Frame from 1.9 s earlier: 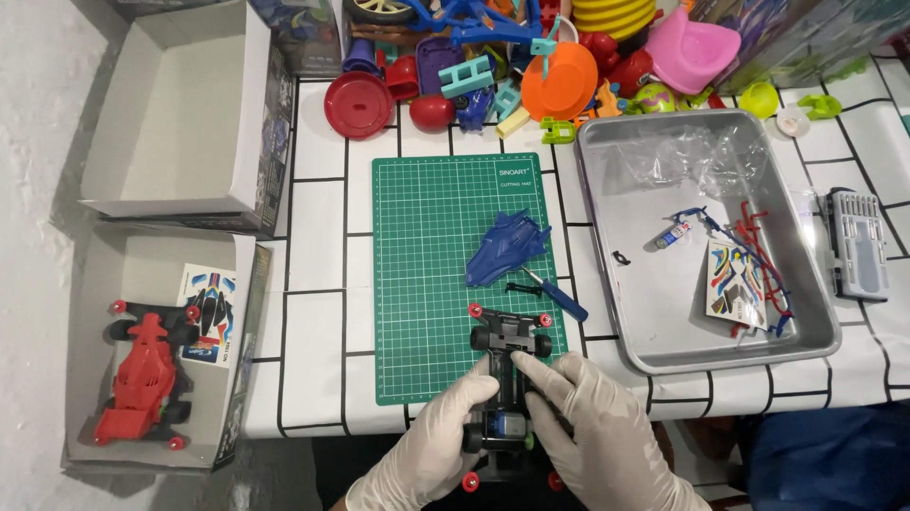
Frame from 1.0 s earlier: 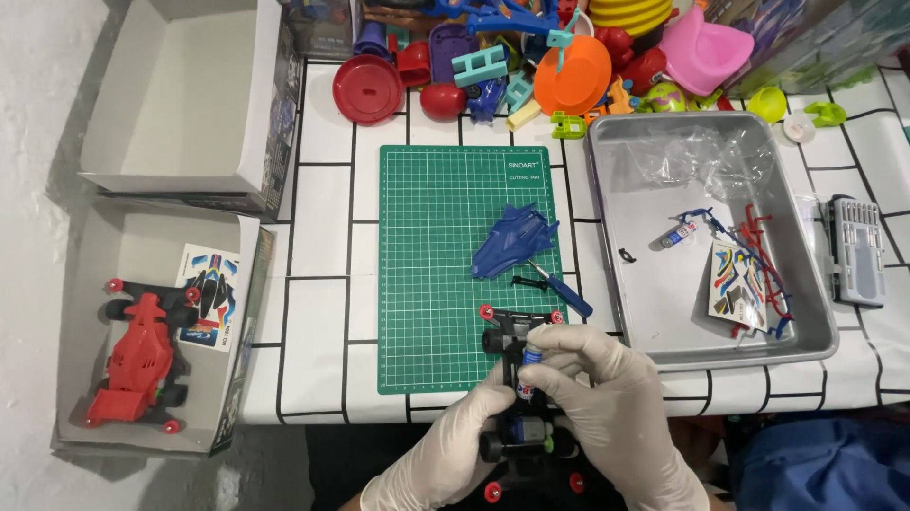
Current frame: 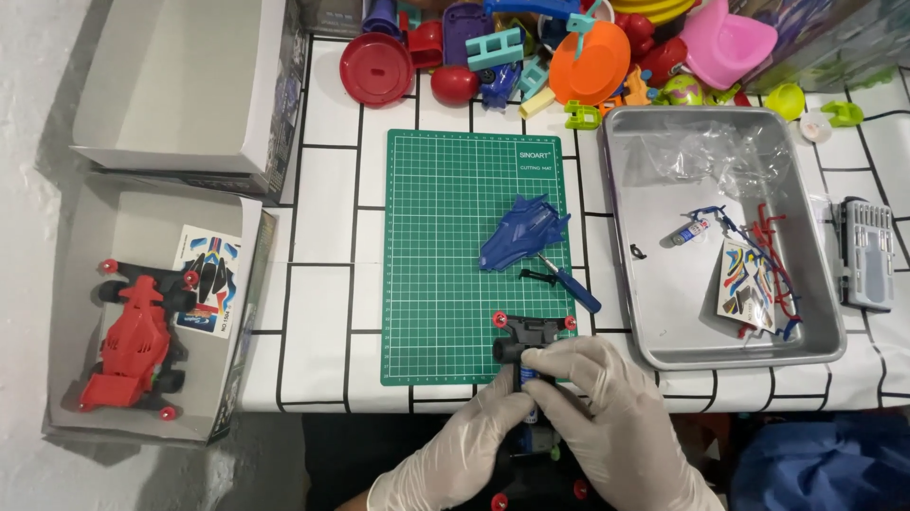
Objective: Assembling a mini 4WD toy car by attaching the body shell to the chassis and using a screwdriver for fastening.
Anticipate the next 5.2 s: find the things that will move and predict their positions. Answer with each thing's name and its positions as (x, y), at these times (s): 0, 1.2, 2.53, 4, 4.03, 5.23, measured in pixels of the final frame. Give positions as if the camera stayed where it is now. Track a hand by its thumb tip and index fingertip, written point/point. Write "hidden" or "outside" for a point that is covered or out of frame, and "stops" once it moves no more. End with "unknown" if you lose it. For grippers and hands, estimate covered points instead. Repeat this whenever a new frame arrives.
black toy car chassis with red rollers: (532, 405) (542, 416) (524, 396) (539, 401) (539, 401) (531, 381)
blue and white AA battery: (529, 386) (536, 420) (530, 404) (533, 384) (533, 384) (521, 372)
left hand: (523, 388)/(554, 362) (546, 424)/(573, 385) (525, 403)/(552, 362) (534, 393)/(567, 413) (533, 394)/(566, 412) (535, 372)/(570, 357)
right hand: (533, 384)/(528, 359) (556, 431)/(536, 393) (540, 436)/(533, 392) (536, 408)/(514, 372) (536, 408)/(513, 373) (675, 356)/(656, 337)

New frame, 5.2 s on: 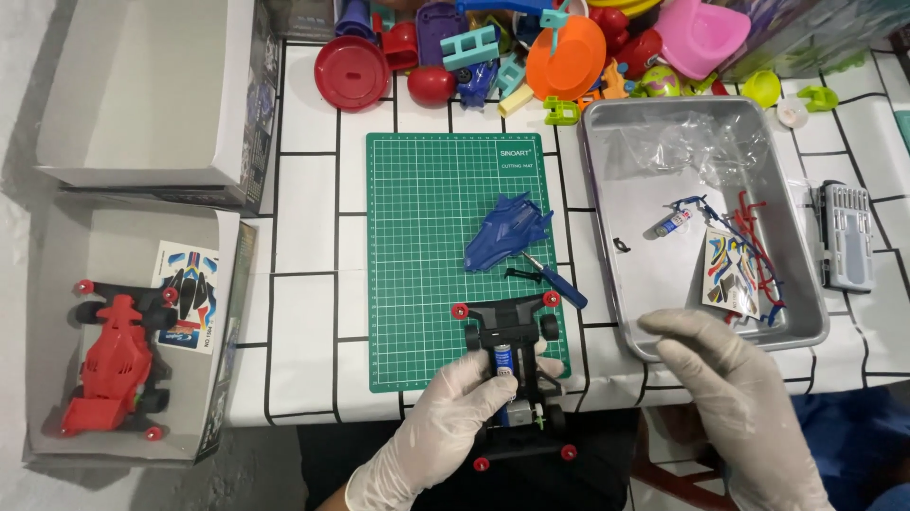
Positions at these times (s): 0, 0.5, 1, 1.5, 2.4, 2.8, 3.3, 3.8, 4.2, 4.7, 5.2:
black toy car chassis with red rollers: (513, 378) (507, 371) (503, 361) (511, 372) (510, 374) (517, 374) (514, 366) (524, 384) (538, 401) (539, 399) (537, 392)
blue and white AA battery: (503, 369) (497, 358) (493, 350) (501, 363) (501, 362) (508, 364) (506, 356) (515, 385) (526, 399) (528, 392) (526, 385)
blue and white AA battery: (671, 223) (671, 223) (675, 222) (683, 233) (558, 361) (530, 370) (522, 363) (534, 385) (544, 400) (548, 393) (545, 387)
left hand: (516, 369)/(552, 352) (509, 361)/(542, 348) (507, 353)/(542, 335) (516, 370)/(555, 356) (518, 368)/(546, 343) (524, 372)/(544, 346) (522, 364)/(531, 376) (542, 394)/(556, 370) (548, 403)/(554, 405) (542, 413)/(553, 393) (543, 398)/(546, 391)
right hand: (657, 346)/(638, 327) (690, 320)/(692, 297) (674, 226)/(682, 207) (695, 250)/(697, 213) (557, 373)/(569, 328) (530, 363)/(529, 336) (532, 371)/(525, 328) (551, 383)/(556, 313) (540, 375)/(540, 372) (539, 367)/(537, 384) (536, 359)/(561, 385)

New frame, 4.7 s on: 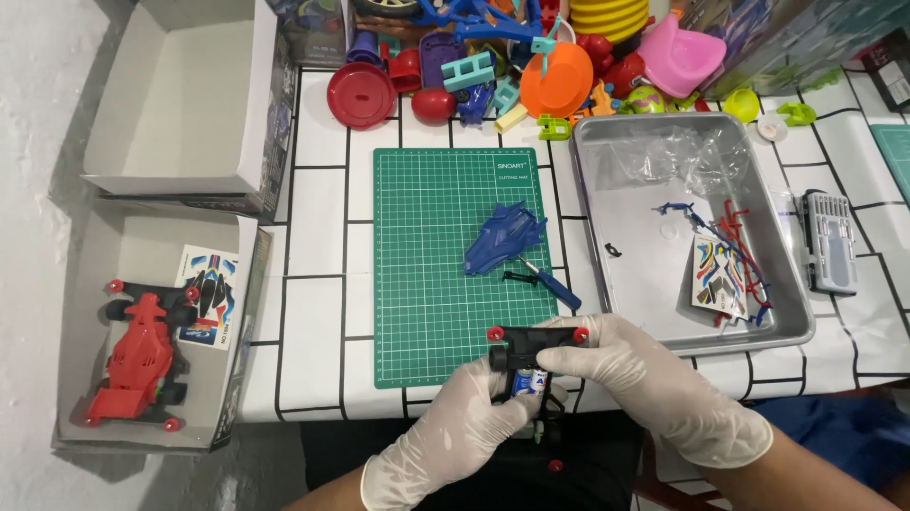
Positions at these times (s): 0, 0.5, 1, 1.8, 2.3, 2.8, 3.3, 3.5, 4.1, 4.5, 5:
black toy car chassis with red rollers: (532, 389) (530, 383) (505, 348) (526, 344) (522, 329) (517, 322) (515, 308) (501, 301) (441, 283) (435, 289) (445, 291)
blue and white AA battery: (522, 383) (521, 377) (498, 337) (519, 328) (514, 313) (513, 305) (560, 296) (681, 242) (670, 214) (678, 209) (679, 218)
blue and white AA battery: (539, 380) (537, 374) (513, 334) (532, 330) (569, 316) (605, 291) (645, 264) (663, 253) (638, 231) (619, 215) (599, 196)
left hand: (535, 402)/(546, 385) (535, 388)/(539, 383) (519, 345)/(532, 345) (530, 334)/(547, 339) (526, 320)/(542, 314) (535, 330)/(540, 291) (521, 324)/(529, 283) (506, 321)/(523, 287) (461, 300)/(463, 260) (423, 288)/(436, 266) (420, 284)/(448, 274)
right hand: (531, 357)/(530, 375) (528, 351)/(552, 376) (558, 326)/(568, 271) (527, 352)/(532, 326) (566, 315)/(545, 295) (513, 311)/(531, 328) (561, 288)/(570, 301) (676, 234)/(674, 245) (674, 228)/(682, 232) (662, 218)/(694, 203) (544, 245)/(525, 225)

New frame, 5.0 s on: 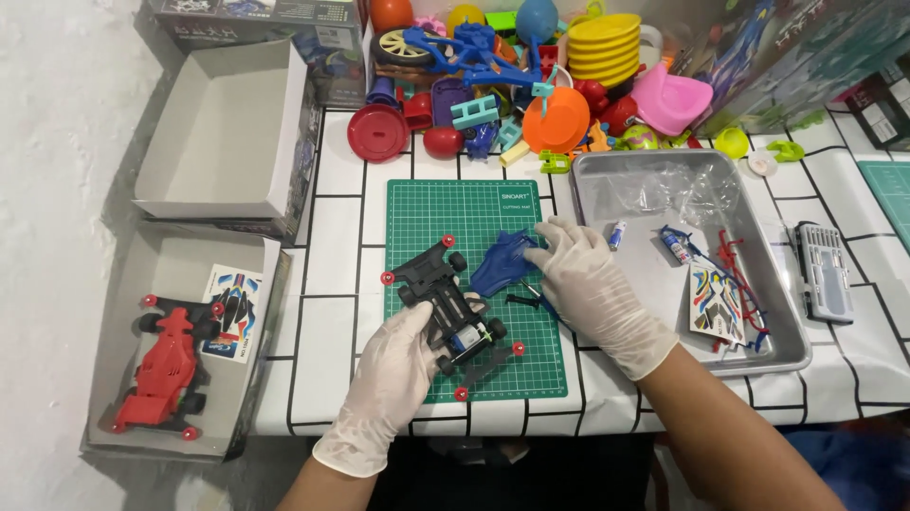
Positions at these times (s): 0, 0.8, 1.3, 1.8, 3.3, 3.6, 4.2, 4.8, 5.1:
black toy car chassis with red rollers: (451, 312) (450, 316) (489, 336) (492, 338) (481, 323) (483, 326) (487, 325) (487, 317) (478, 314)
blue car body shell: (508, 261) (529, 242) (519, 292) (512, 299) (476, 321) (471, 324) (464, 322) (467, 308) (444, 310)
left hand: (427, 304)/(453, 296) (422, 304)/(461, 285) (461, 329)/(488, 327) (470, 329)/(499, 326) (467, 310)/(495, 292) (469, 313)/(498, 291) (476, 316)/(504, 294) (466, 303)/(499, 289) (455, 293)/(487, 282)
right hand: (546, 272)/(527, 253) (564, 253)/(559, 248) (543, 288)/(528, 275) (515, 326)/(504, 282) (503, 353)/(528, 284) (500, 354)/(523, 287) (498, 349)/(519, 284) (487, 335)/(511, 280) (521, 333)/(497, 292)

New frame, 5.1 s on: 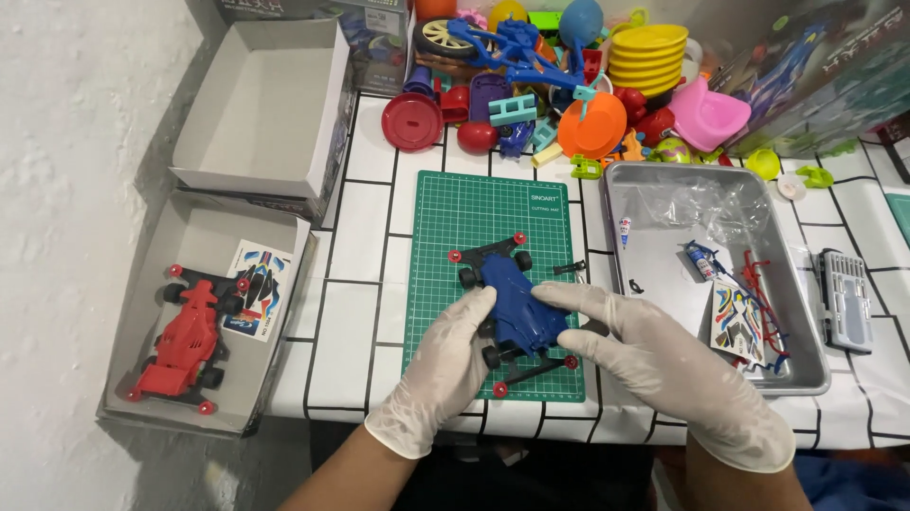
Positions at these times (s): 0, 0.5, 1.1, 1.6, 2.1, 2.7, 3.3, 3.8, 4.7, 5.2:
black toy car chassis with red rollers: (510, 312) (506, 310) (505, 303) (498, 298) (500, 301) (500, 300) (496, 299) (495, 300) stops
blue car body shell: (518, 304) (510, 300) (506, 293) (499, 288) (501, 290) (502, 290) (498, 290) (497, 292) (498, 296) (497, 299)
left hand: (490, 289)/(520, 281) (516, 304)/(524, 279) (520, 298)/(529, 273) (515, 294)/(525, 273) (517, 299)/(526, 274) (516, 300)/(527, 277) (514, 297)/(524, 281) (513, 298)/(526, 285) stops
right hand: (559, 335)/(533, 292) (548, 350)/(530, 312) (548, 345)/(523, 310) (541, 341)/(523, 306) (537, 349)/(525, 309) (539, 349)/(527, 309) (535, 347)/(521, 306) (533, 347)/(518, 307) (542, 356)/(522, 318) (541, 363)/(525, 319)

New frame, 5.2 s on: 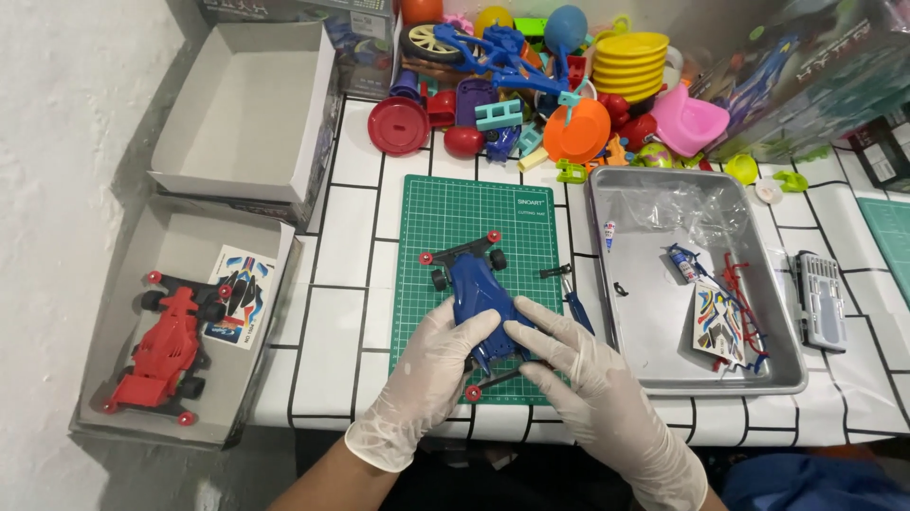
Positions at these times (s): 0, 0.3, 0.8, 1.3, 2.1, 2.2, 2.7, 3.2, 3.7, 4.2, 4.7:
black toy car chassis with red rollers: (481, 312) (472, 313) (497, 315) (498, 309) (499, 316) (497, 314) (500, 317) (504, 323) (510, 327) (511, 325) (509, 316)
blue car body shell: (483, 305) (477, 306) (500, 310) (500, 305) (500, 310) (499, 309) (502, 313) (507, 317) (514, 319) (514, 318) (513, 311)
small black body clip: (620, 290) (620, 290) (625, 288) (586, 356) (535, 351) (535, 351) (539, 352) (540, 358) (544, 362) (545, 360) (550, 351)
left hand: (496, 310)/(510, 295) (487, 313)/(495, 301) (506, 309)/(512, 304) (507, 297)/(512, 295) (505, 302)/(508, 303) (504, 301)/(507, 302) (508, 305)/(509, 305) (514, 308)/(517, 310) (520, 311)/(522, 312) (524, 310)/(527, 311) (521, 304)/(525, 303)
right hand: (528, 369)/(511, 324) (643, 306)/(639, 280) (630, 301)/(617, 281) (597, 368)/(583, 341) (544, 357)/(542, 333) (545, 354)/(541, 332) (552, 350)/(547, 332) (558, 352)/(550, 341) (556, 361)/(554, 351) (560, 355)/(551, 344) (562, 350)/(555, 338)

